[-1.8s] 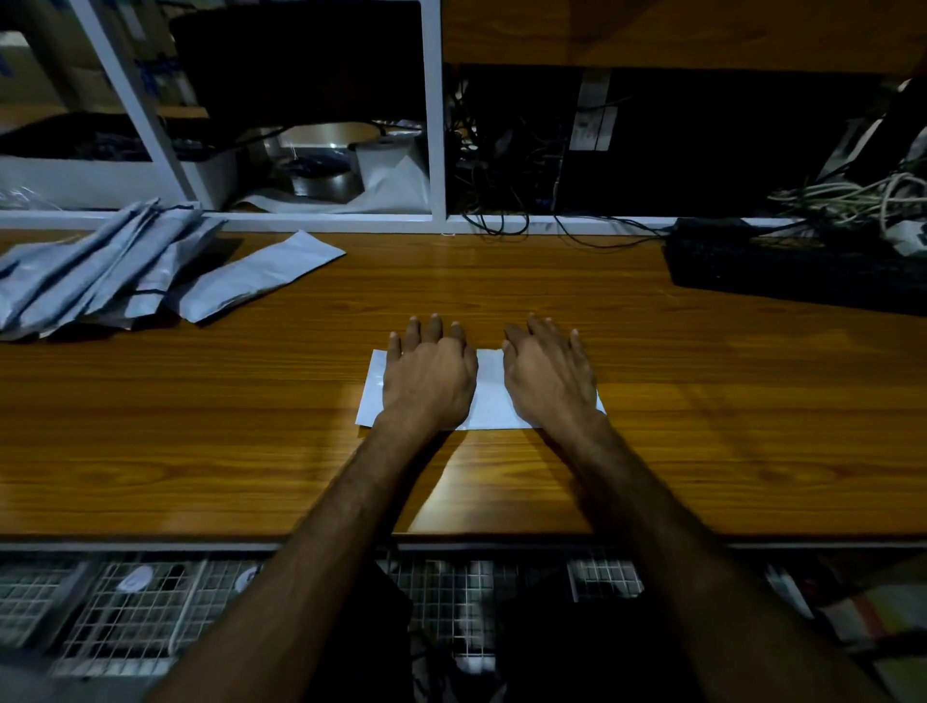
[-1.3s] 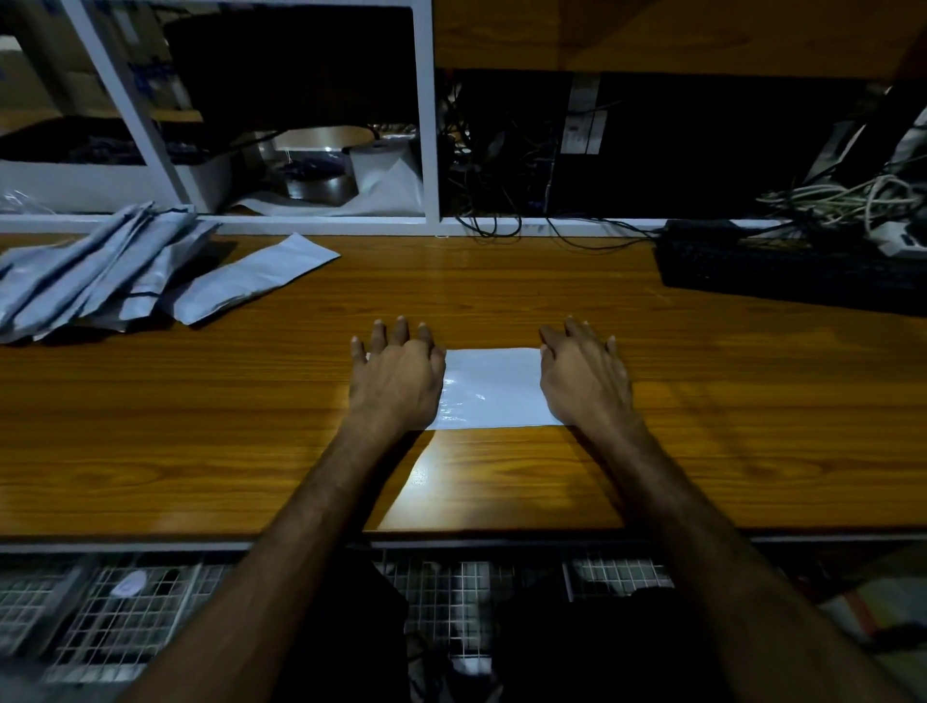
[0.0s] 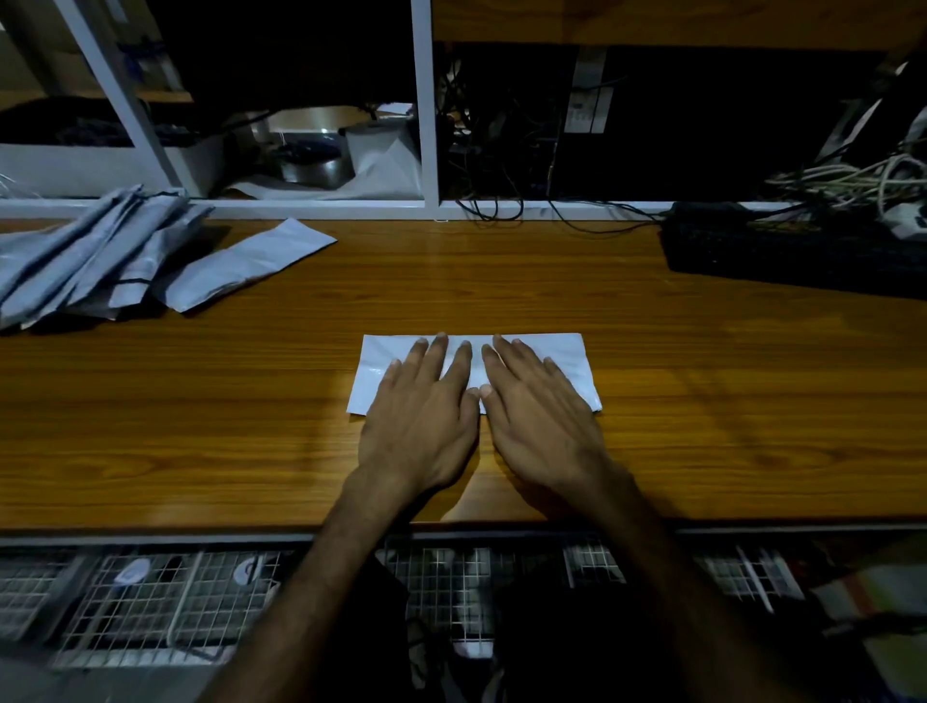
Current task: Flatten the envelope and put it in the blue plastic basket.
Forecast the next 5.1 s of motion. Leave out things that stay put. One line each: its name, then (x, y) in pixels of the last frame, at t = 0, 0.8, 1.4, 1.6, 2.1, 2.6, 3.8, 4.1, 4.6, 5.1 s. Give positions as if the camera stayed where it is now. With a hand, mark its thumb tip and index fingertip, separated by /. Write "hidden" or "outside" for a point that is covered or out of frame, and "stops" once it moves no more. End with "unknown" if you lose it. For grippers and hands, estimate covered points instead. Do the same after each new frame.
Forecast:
white plastic envelope: (475, 371) (472, 375) (473, 373) (474, 373) (483, 363) (472, 369) outside outside outside outside
left hand: (473, 381)/(462, 336) (417, 377)/(377, 334) (360, 370)/(354, 351) (389, 346)/(388, 338) (378, 306)/(385, 307) (366, 312)/(348, 287) outside outside outside outside
right hand: (489, 382)/(489, 339) (533, 375)/(561, 337) (594, 375)/(583, 334) (546, 386)/(567, 337) (536, 374)/(604, 292) (544, 360)/(555, 301) outside outside outside outside

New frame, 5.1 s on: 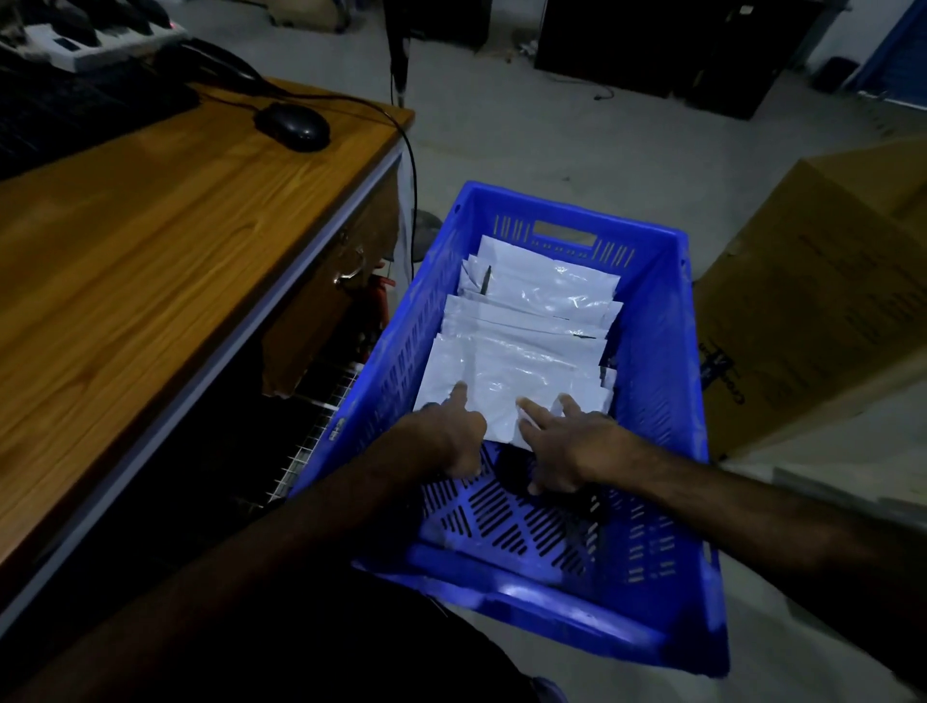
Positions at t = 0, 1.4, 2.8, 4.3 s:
white plastic envelope: (510, 393) (492, 490) hidden hidden
left hand: (468, 465)/(467, 428) (84, 556)/(93, 485) unknown
right hand: (534, 495)/(524, 419) (284, 442)/(260, 409) unknown

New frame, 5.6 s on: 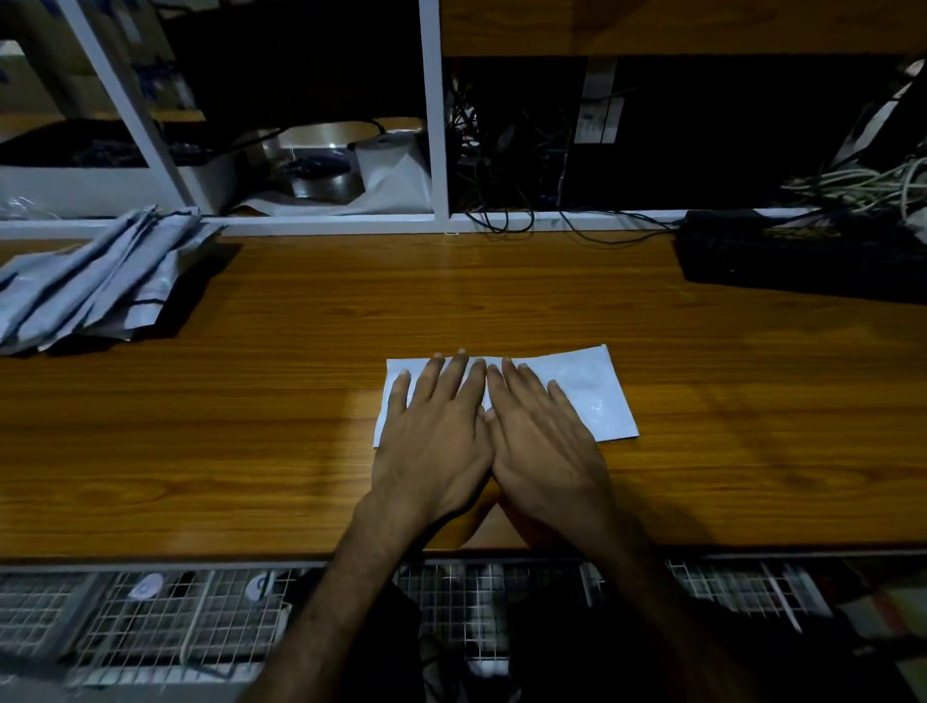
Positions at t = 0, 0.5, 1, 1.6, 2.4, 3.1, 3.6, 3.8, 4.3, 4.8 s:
left hand: (482, 408)/(483, 356) (483, 408)/(477, 353) (484, 408)/(454, 348) (479, 407)/(404, 348) (367, 425)/(353, 369) (512, 375)/(502, 351) (510, 373)/(489, 338) (508, 372)/(480, 337) (502, 373)/(451, 334) (457, 365)/(419, 335)
right hand: (494, 411)/(490, 360) (500, 410)/(503, 361) (497, 407)/(532, 359) (523, 407)/(595, 352) (627, 393)/(634, 357) (500, 387)/(501, 339) (508, 378)/(520, 336) (512, 371)/(528, 334) (526, 367)/(553, 332) (562, 369)/(584, 335)

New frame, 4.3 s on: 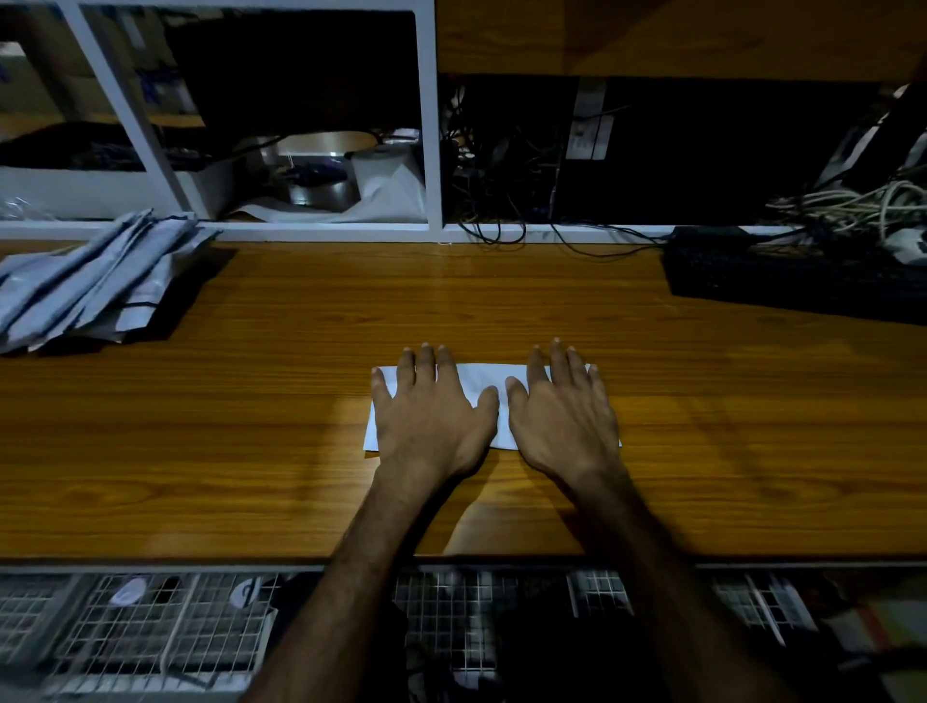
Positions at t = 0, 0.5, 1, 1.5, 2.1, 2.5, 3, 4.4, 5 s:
left hand: (488, 382)/(440, 343) (444, 373)/(408, 343) (384, 379)/(366, 343) (378, 366)/(377, 366) (504, 394)/(489, 358) (500, 395)/(464, 349) (449, 404)/(403, 356) (393, 358)/(406, 365) (397, 352)/(417, 353)
right hand: (512, 377)/(540, 343) (547, 379)/(569, 346) (597, 382)/(610, 352) (590, 372)/(588, 373) (506, 393)/(502, 355) (507, 394)/(540, 350) (524, 396)/(575, 346) (571, 401)/(595, 352) (495, 413)/(514, 320)

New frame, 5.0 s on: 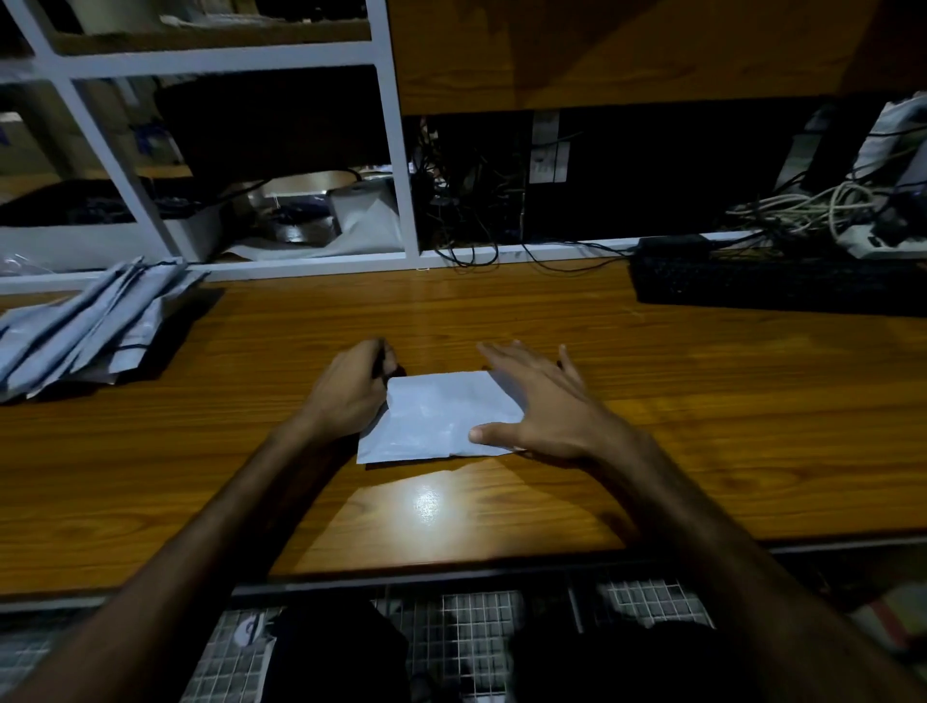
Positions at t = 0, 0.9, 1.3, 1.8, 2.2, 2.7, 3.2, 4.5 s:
white plastic envelope: (466, 413) (693, 513) outside outside outside outside outside outside
left hand: (375, 375)/(393, 374) (609, 413)/(597, 372) outside outside outside outside outside outside
right hand: (468, 425)/(483, 337) (819, 542)/(825, 486) outside outside outside outside outside outside

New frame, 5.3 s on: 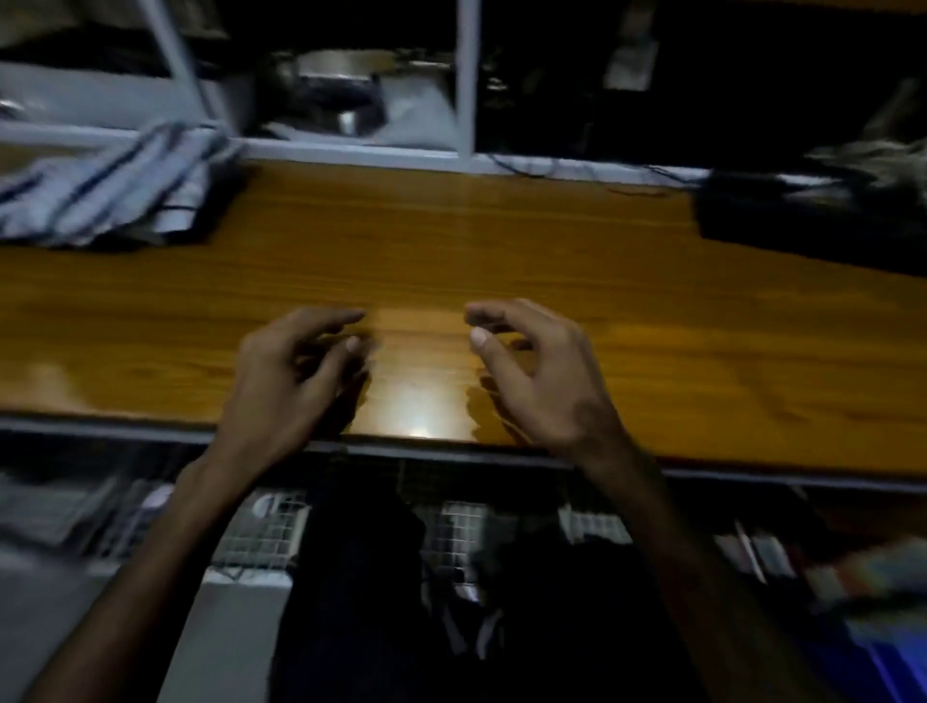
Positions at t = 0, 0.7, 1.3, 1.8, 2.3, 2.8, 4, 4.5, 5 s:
white envelope with black strip: (191, 188) (191, 188) (203, 174) (256, 169) (442, 252) (538, 312) (536, 326) stops
left hand: (355, 336)/(362, 314) (206, 236)/(179, 209) (206, 213)/(176, 199) (215, 212)/(186, 197) (352, 287)/(354, 285) (437, 343)/(441, 344) (517, 307)/(518, 285) (522, 299)/(503, 278) (515, 303)/(493, 276)
right hand: (481, 329)/(472, 309) (245, 214)/(235, 192) (251, 186)/(228, 135) (308, 178)/(291, 163) (490, 277)/(474, 254) (573, 368)/(588, 317) (511, 314)/(519, 273) (522, 302)/(531, 280) (526, 297)/(536, 280)

